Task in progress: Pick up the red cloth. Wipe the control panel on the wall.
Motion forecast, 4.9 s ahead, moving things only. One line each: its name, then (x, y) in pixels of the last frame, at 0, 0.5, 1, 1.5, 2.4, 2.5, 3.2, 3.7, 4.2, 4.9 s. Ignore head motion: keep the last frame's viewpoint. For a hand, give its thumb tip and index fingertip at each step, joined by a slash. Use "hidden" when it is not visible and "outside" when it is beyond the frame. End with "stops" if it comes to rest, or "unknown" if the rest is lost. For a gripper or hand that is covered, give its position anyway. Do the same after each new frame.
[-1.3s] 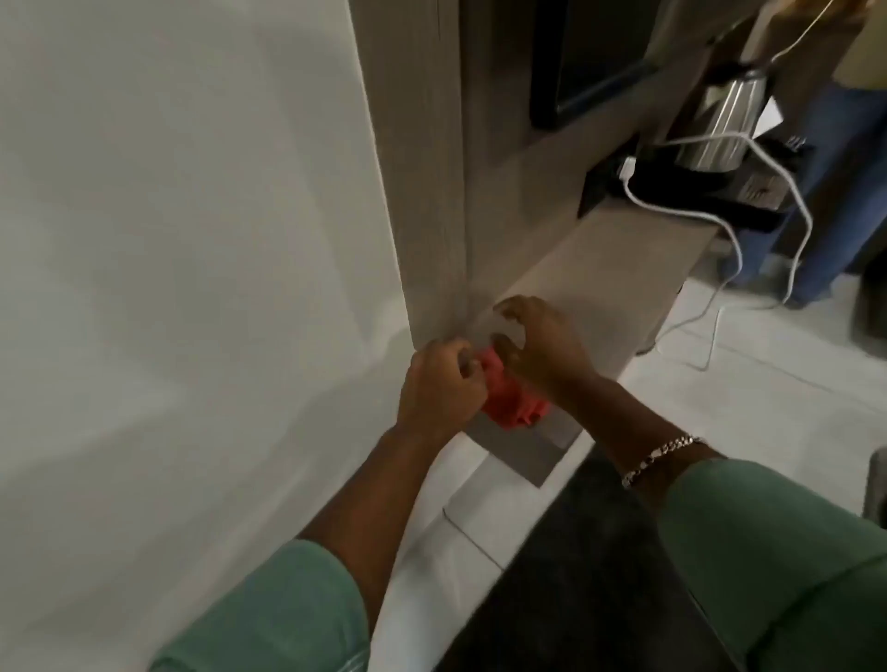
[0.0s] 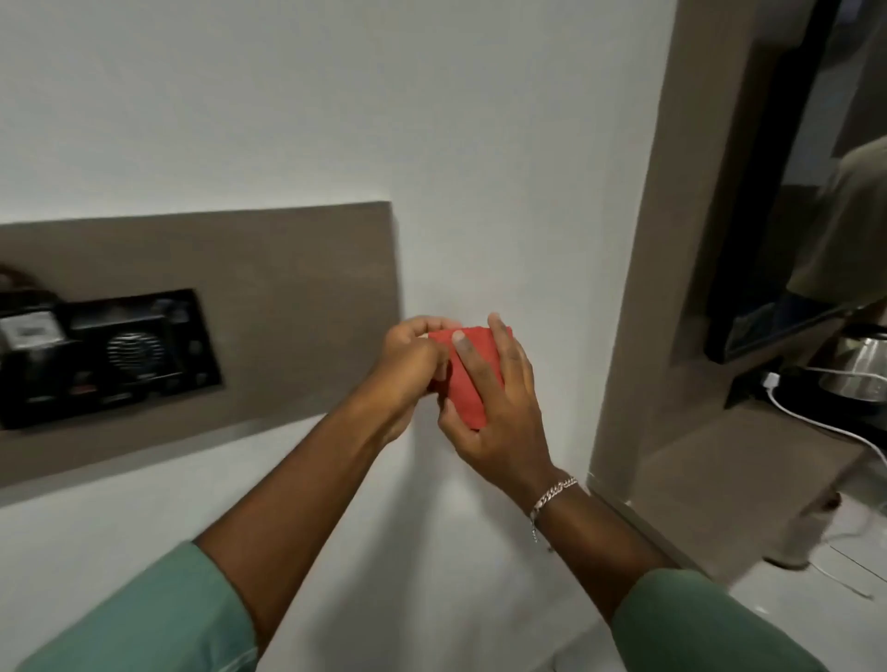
red cloth: (470, 371) (150, 324) (165, 345) (147, 330) (179, 370) (157, 381) (178, 349) (155, 350) (164, 361) (78, 384)
left hand: (438, 368)/(461, 332) outside outside outside outside outside outside outside outside outside
right hand: (437, 398)/(452, 328) (132, 354)/(134, 273) (125, 347)/(151, 283) (98, 342)/(118, 274) (155, 360)/(231, 323) (131, 374)/(205, 327) (170, 345)/(194, 295) (133, 344)/(156, 292) (146, 357)/(152, 308) (41, 383)/(74, 325)

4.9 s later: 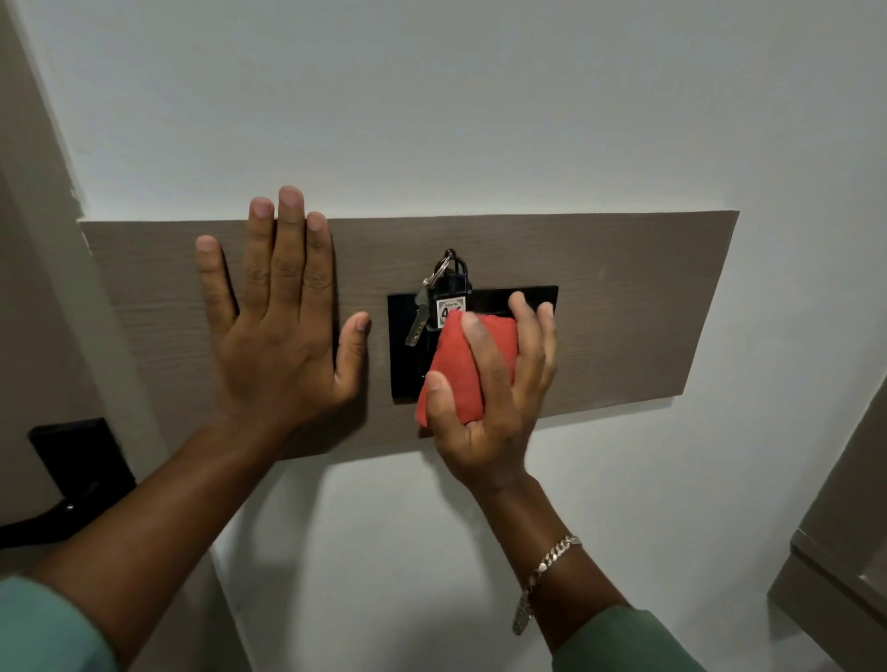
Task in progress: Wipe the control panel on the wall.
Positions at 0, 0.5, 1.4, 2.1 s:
red cloth: (467, 367) (464, 375) (483, 377) (844, 492)
left hand: (355, 302)/(301, 208) (356, 304)/(302, 209) (513, 396)/(493, 392) (864, 502)/(832, 479)
right hand: (439, 362)/(468, 312) (437, 372)/(453, 325) (479, 408)/(495, 317) (883, 499)/(876, 492)

